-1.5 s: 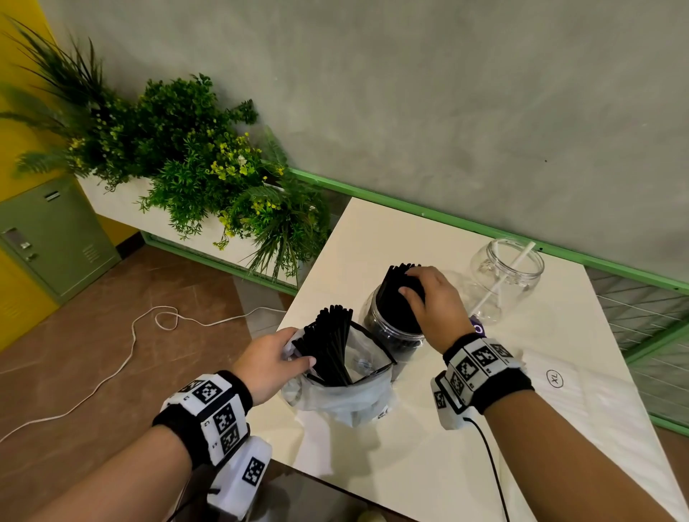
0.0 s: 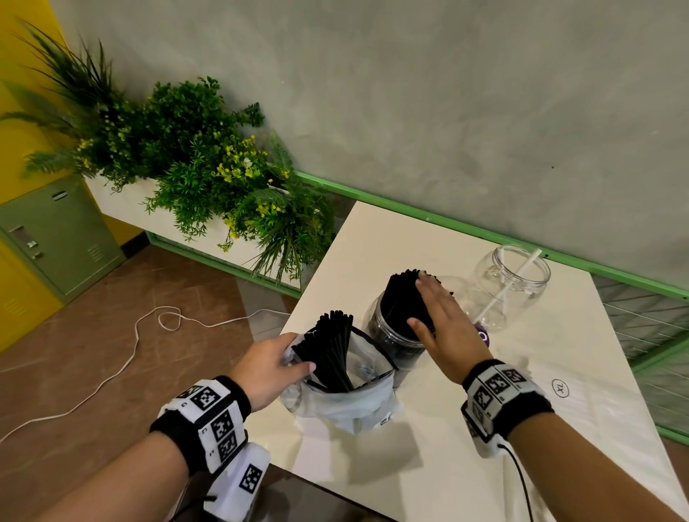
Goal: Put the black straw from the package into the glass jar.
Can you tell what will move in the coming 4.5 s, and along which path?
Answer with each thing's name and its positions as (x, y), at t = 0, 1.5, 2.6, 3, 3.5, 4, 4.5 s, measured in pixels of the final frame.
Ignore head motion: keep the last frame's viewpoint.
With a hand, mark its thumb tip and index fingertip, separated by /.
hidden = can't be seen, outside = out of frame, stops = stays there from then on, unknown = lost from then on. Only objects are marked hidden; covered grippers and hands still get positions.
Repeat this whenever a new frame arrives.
translucent plastic straw package: (347, 392) (345, 389) (345, 388) (346, 389) (334, 398) (315, 393) (331, 401)
bundle of black straws: (329, 347) (327, 343) (328, 342) (330, 344) (330, 344) (339, 343) (347, 350)
left hand: (314, 361)/(310, 350) (311, 358)/(312, 334) (311, 357)/(310, 336) (313, 358)/(310, 342) (315, 358)/(310, 348) (321, 356)/(319, 354) (330, 374)/(327, 349)
right hand: (411, 317)/(417, 280) (391, 288)/(413, 250) (401, 280)/(393, 275) (397, 284)/(387, 279) (335, 370)/(358, 307) (318, 373)/(342, 318) (326, 357)/(341, 339)

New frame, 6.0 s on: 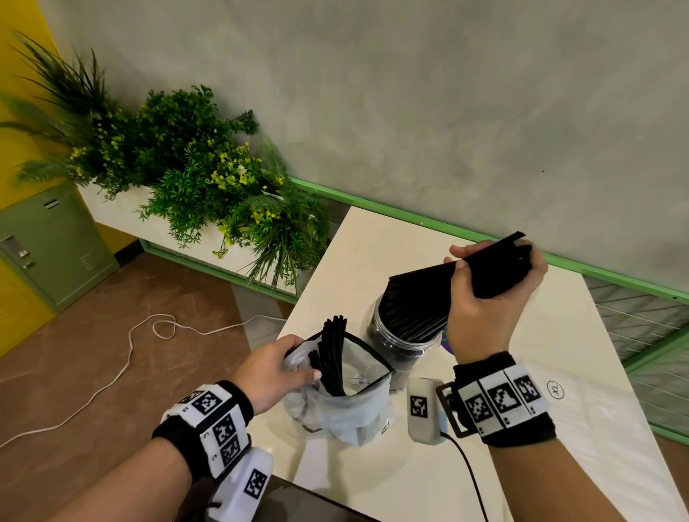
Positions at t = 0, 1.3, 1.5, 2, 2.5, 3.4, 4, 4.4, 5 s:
bundle of black straws: (458, 280) (421, 290) (433, 295) (438, 295) (437, 307) hidden hidden hidden hidden
right hand: (463, 270)/(510, 244) (407, 278)/(415, 270) (416, 276)/(422, 279) (417, 279)/(435, 287) (425, 306)/(438, 303) (448, 320)/(444, 290) (388, 302)/(407, 275) (412, 308)/(406, 285) (390, 300)/(389, 284)

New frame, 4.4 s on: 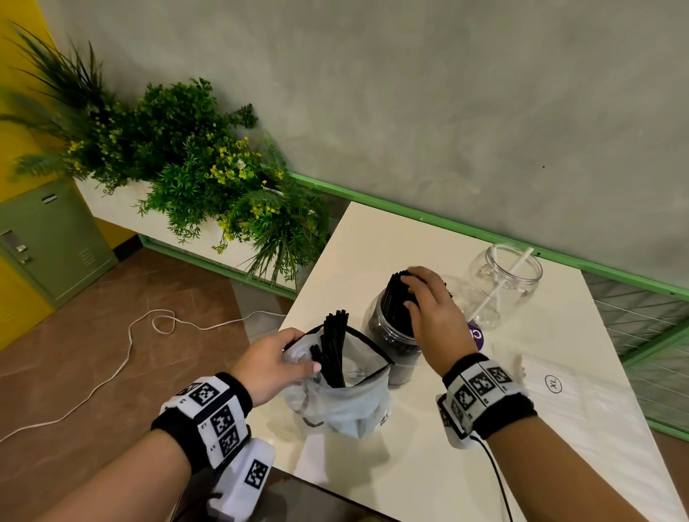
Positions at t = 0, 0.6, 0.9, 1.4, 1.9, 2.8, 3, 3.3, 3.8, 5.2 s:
bundle of black straws: (333, 350) (333, 351) (333, 351) (333, 350) (331, 348) (319, 343) (325, 343) stops
left hand: (321, 366)/(315, 348) (319, 368)/(315, 350) (320, 370)/(313, 349) (320, 366)/(313, 348) (316, 365)/(311, 347) (306, 362)/(302, 344) (311, 360)/(306, 342) (314, 363)/(306, 346) (314, 364)/(308, 346) (319, 358)/(311, 344)
right hand: (412, 303)/(407, 279) (391, 294)/(389, 278) (403, 310)/(398, 291) (415, 311)/(430, 267) (389, 301)/(406, 252) (405, 314)/(425, 273) (401, 304)/(424, 273) (414, 287)/(427, 267) (429, 292)/(440, 264) (389, 291)/(405, 258)

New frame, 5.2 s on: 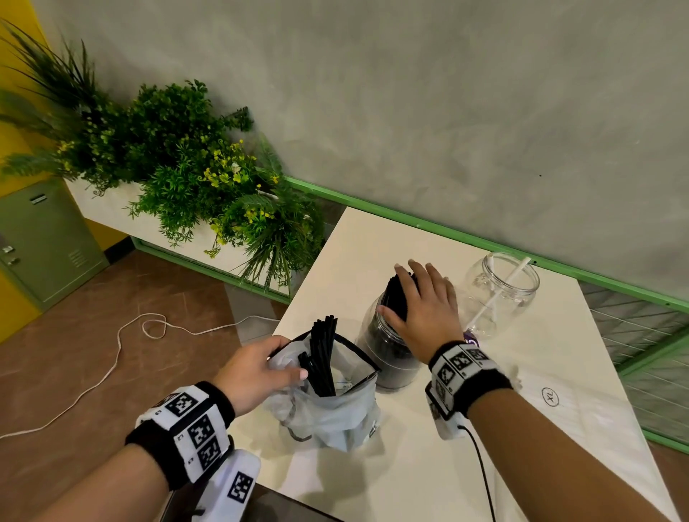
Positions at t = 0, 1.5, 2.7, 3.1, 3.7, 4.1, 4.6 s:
translucent plastic straw package: (327, 405) (328, 409) (328, 414) (332, 418) (334, 405) (345, 405) (344, 401)
bundle of black straws: (321, 356) (318, 359) (359, 365) (363, 375) (372, 383) (359, 391) (391, 382)
left hand: (309, 373)/(302, 357) (308, 376)/(297, 359) (310, 386)/(327, 370) (309, 387)/(330, 365) (306, 387)/(331, 365) (313, 380)/(337, 359) (323, 382)/(332, 361)
right hand: (384, 302)/(401, 268) (387, 284)/(401, 251) (340, 384)/(350, 350) (340, 381)/(354, 350) (351, 384)/(356, 372) (342, 434)/(351, 371) (364, 386)/(372, 379)

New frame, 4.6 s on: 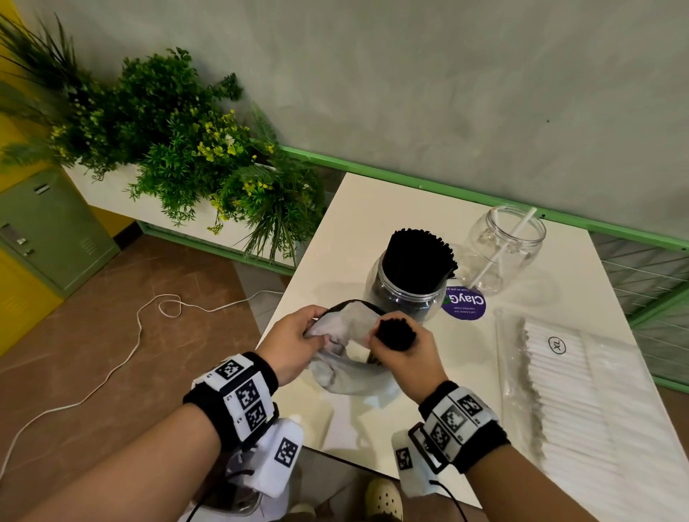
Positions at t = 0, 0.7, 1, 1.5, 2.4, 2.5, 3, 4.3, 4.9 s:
translucent plastic straw package: (347, 353) (361, 391) (371, 390) (380, 386) (372, 392) stops
bundle of black straws: (394, 336) (417, 359) (456, 351) (510, 283) (458, 237) (446, 239) (428, 252) hidden hidden
left hand: (328, 339)/(336, 319) (351, 435)/(356, 381) (362, 447)/(352, 372) (376, 417)/(362, 378) (381, 285)/(393, 268) (379, 284)/(392, 267) (398, 271)/(375, 240) (415, 281)/(396, 229) (408, 271)/(397, 230)
right hand: (368, 341)/(375, 333) (392, 364)/(394, 357) (427, 358)/(429, 350) (470, 290)/(476, 283) (427, 242)/(432, 241) (412, 244)/(427, 242) (422, 278)/(464, 251) (462, 245)/(458, 240) (422, 266)/(445, 235)

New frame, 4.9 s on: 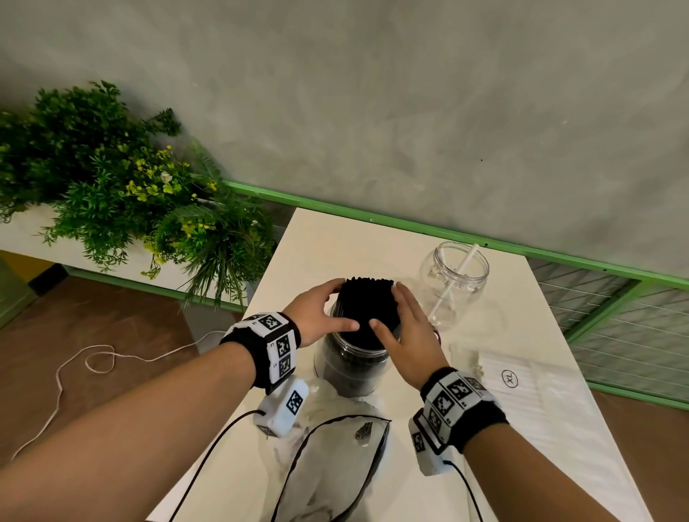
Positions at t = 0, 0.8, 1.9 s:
left hand: (358, 323)/(345, 278) (327, 317)/(325, 284) (382, 272)/(374, 283)
right hand: (371, 319)/(393, 282) (340, 320)/(343, 281) (351, 336)/(391, 280)

